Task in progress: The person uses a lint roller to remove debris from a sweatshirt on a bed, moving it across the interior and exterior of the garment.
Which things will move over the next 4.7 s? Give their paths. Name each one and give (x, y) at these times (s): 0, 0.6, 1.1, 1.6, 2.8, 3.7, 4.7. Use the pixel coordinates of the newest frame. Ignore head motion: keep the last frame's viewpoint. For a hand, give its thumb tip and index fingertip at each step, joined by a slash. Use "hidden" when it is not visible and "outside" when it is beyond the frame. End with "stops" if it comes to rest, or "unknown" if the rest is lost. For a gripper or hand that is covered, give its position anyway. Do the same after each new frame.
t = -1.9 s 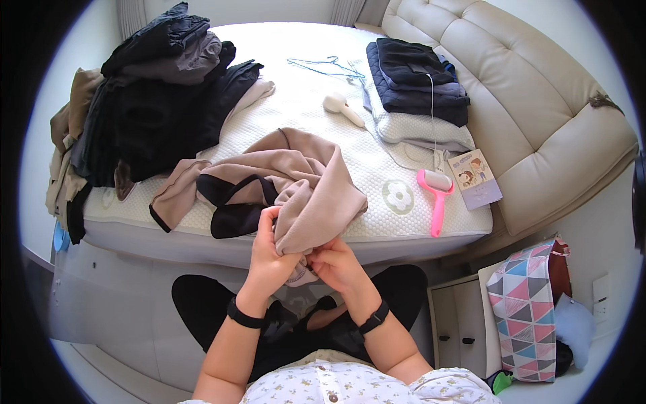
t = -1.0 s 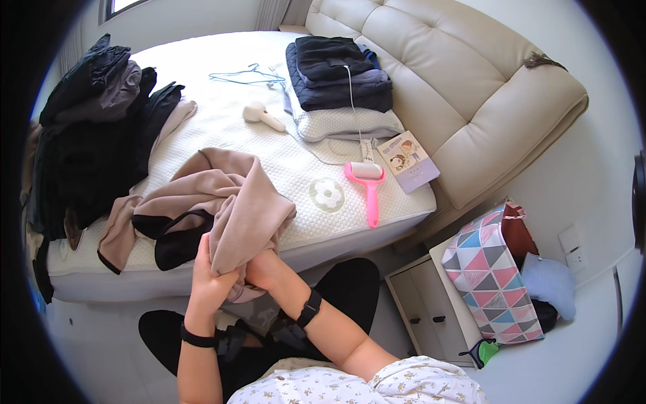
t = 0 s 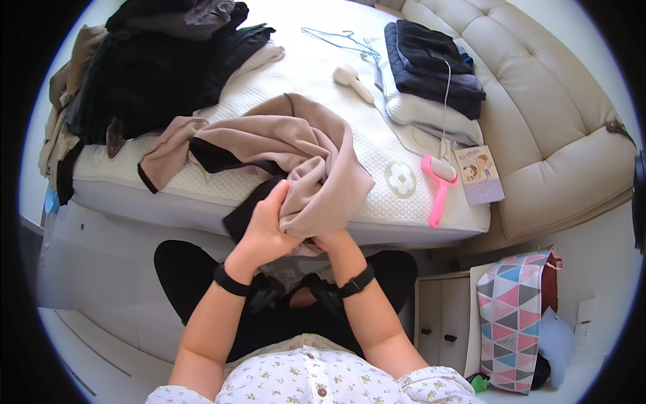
beige sweatshirt with black trim: (288, 160) (289, 157) (296, 158) (296, 161) (289, 152) (301, 165) (310, 175)
left hand: (316, 227)/(306, 191) (312, 212)/(297, 194) (319, 214)/(313, 199) (326, 229)/(322, 199) (304, 206)/(298, 188) (266, 188)/(275, 165) (257, 105)/(246, 96)
right hand: (292, 200)/(305, 167) (309, 185)/(316, 169) (301, 199)/(324, 169) (316, 197)/(321, 169) (306, 201)/(314, 177) (425, 187)/(417, 188) (403, 201)/(438, 173)

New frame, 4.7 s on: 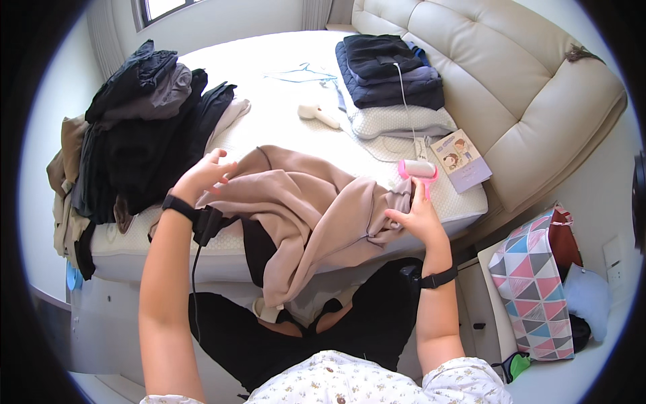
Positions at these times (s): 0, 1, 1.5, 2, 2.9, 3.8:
beige sweatshirt with black trim: (298, 212) (301, 216) (315, 201) (284, 152) (289, 181) (291, 184)
left hand: (235, 163)/(226, 157) (258, 186)/(249, 171) (200, 137)/(208, 144) (121, 114)/(127, 114) (227, 243)/(221, 223) (235, 268)/(228, 250)
right hand: (388, 212)/(416, 176) (389, 218)/(396, 203) (442, 178)/(441, 168) (459, 69)/(460, 63) (423, 135)/(428, 129) (416, 136)/(413, 132)

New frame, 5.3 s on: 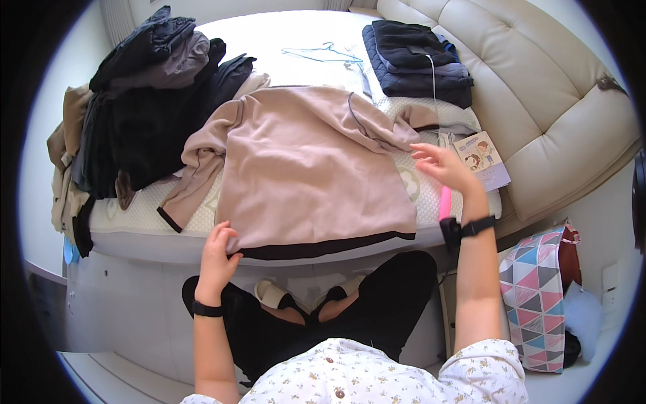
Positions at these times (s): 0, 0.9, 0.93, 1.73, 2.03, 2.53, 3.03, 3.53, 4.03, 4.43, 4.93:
beige sweatshirt with black trim: (308, 172) (303, 173) (302, 173) (310, 177) (309, 175) (306, 168) (318, 161) (311, 164) (301, 162) (303, 163) (311, 166)
pink lint roller: (445, 200) (445, 200) (445, 200) (445, 200) (445, 200) (445, 200) (444, 176) (464, 174) (225, 211) (250, 217) (406, 204)
left hand: (232, 252)/(231, 232) (212, 248)/(210, 240) (211, 249)/(209, 242) (230, 279)/(227, 274) (210, 227)/(207, 222) (219, 167)/(224, 167) (216, 204)/(208, 192) (219, 227)/(209, 213) (229, 231)/(219, 218) (226, 233)/(224, 229) (219, 232)/(222, 231)
right hand: (416, 177)/(413, 151) (433, 216)/(434, 202) (432, 216)/(433, 202) (429, 237)/(426, 237) (428, 197)/(425, 194) (393, 152)/(393, 150) (443, 179)/(461, 171) (446, 191)/(451, 184) (276, 206)/(277, 200) (289, 206)/(310, 214) (429, 199)/(441, 207)

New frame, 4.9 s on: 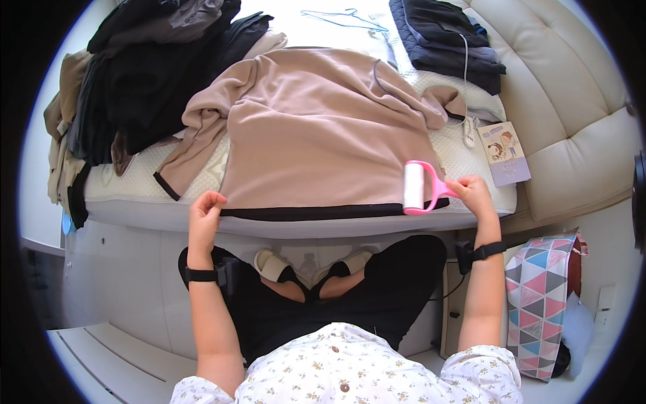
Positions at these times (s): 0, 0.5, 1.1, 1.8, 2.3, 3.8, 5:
beige sweatshirt with black trim: (325, 136) (326, 138) (325, 133) (328, 138) (343, 143) (334, 142) (329, 144)
pink lint roller: (429, 188) (490, 201) (240, 203) (441, 210) (477, 188) (402, 168) (403, 169)
left hand: (220, 203)/(223, 202) (219, 203)/(222, 200) (222, 206)/(218, 193) (217, 206)/(213, 194) (296, 207)/(295, 193) (354, 214)/(357, 212) (351, 215)/(353, 213)
right hand: (446, 183)/(456, 194) (500, 198)/(509, 215) (268, 193)/(293, 193) (453, 210)/(468, 218) (486, 196)/(483, 215) (415, 177)/(418, 196) (415, 176)/(419, 197)

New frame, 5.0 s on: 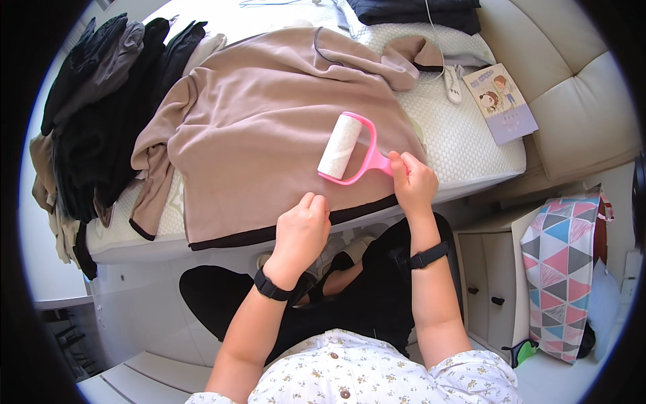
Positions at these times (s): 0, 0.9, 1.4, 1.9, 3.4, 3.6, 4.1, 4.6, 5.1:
pink lint roller: (361, 154) (362, 152) (358, 153) (353, 156) (214, 211) (233, 213) (425, 159) (490, 155) (404, 116)
left hand: (323, 214)/(323, 212) (288, 211)/(287, 211) (326, 168)/(322, 169) (323, 169)/(309, 167) (202, 236)/(196, 231) (197, 238)/(192, 237) (194, 236)/(194, 233) (187, 233)/(185, 222) (194, 220)/(192, 214)
right hand: (390, 154)/(403, 175) (390, 151)/(400, 172) (387, 155)/(397, 173) (382, 156)/(395, 172) (219, 201)/(249, 196) (246, 202)/(275, 194) (442, 153)/(455, 164) (506, 161)/(513, 176) (426, 152)/(428, 143)

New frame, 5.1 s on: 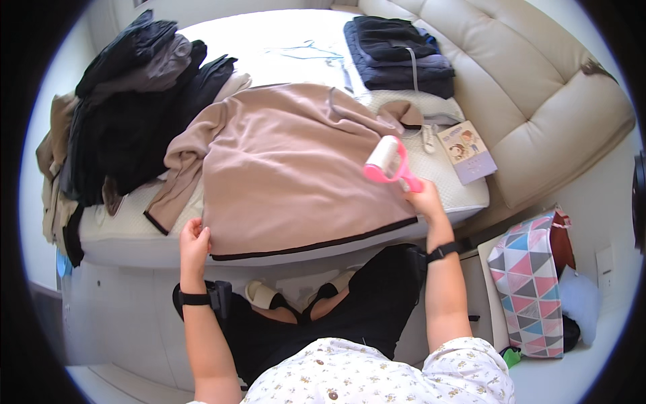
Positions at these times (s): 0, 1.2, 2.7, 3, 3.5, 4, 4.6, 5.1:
beige sweatshirt with black trim: (301, 170) (289, 169) (267, 171) (254, 175) (275, 169) (298, 167) (304, 170) (290, 177)
pink lint roller: (393, 165) (321, 196) (222, 140) (254, 112) (293, 163) (386, 172) (440, 188) (414, 218)
left hand: (209, 226)/(208, 221) (196, 236)/(200, 238) (225, 232)/(223, 222) (221, 224)/(221, 205) (225, 182)/(219, 178) (231, 189)/(221, 181) (209, 218)/(205, 206) (219, 263)/(215, 250)
right hand: (409, 193)/(410, 186) (345, 178)/(351, 185) (240, 136)/(243, 152) (276, 108)/(272, 136) (307, 154)/(321, 158) (402, 170)/(410, 179) (448, 203)/(456, 207) (413, 236)/(411, 227)

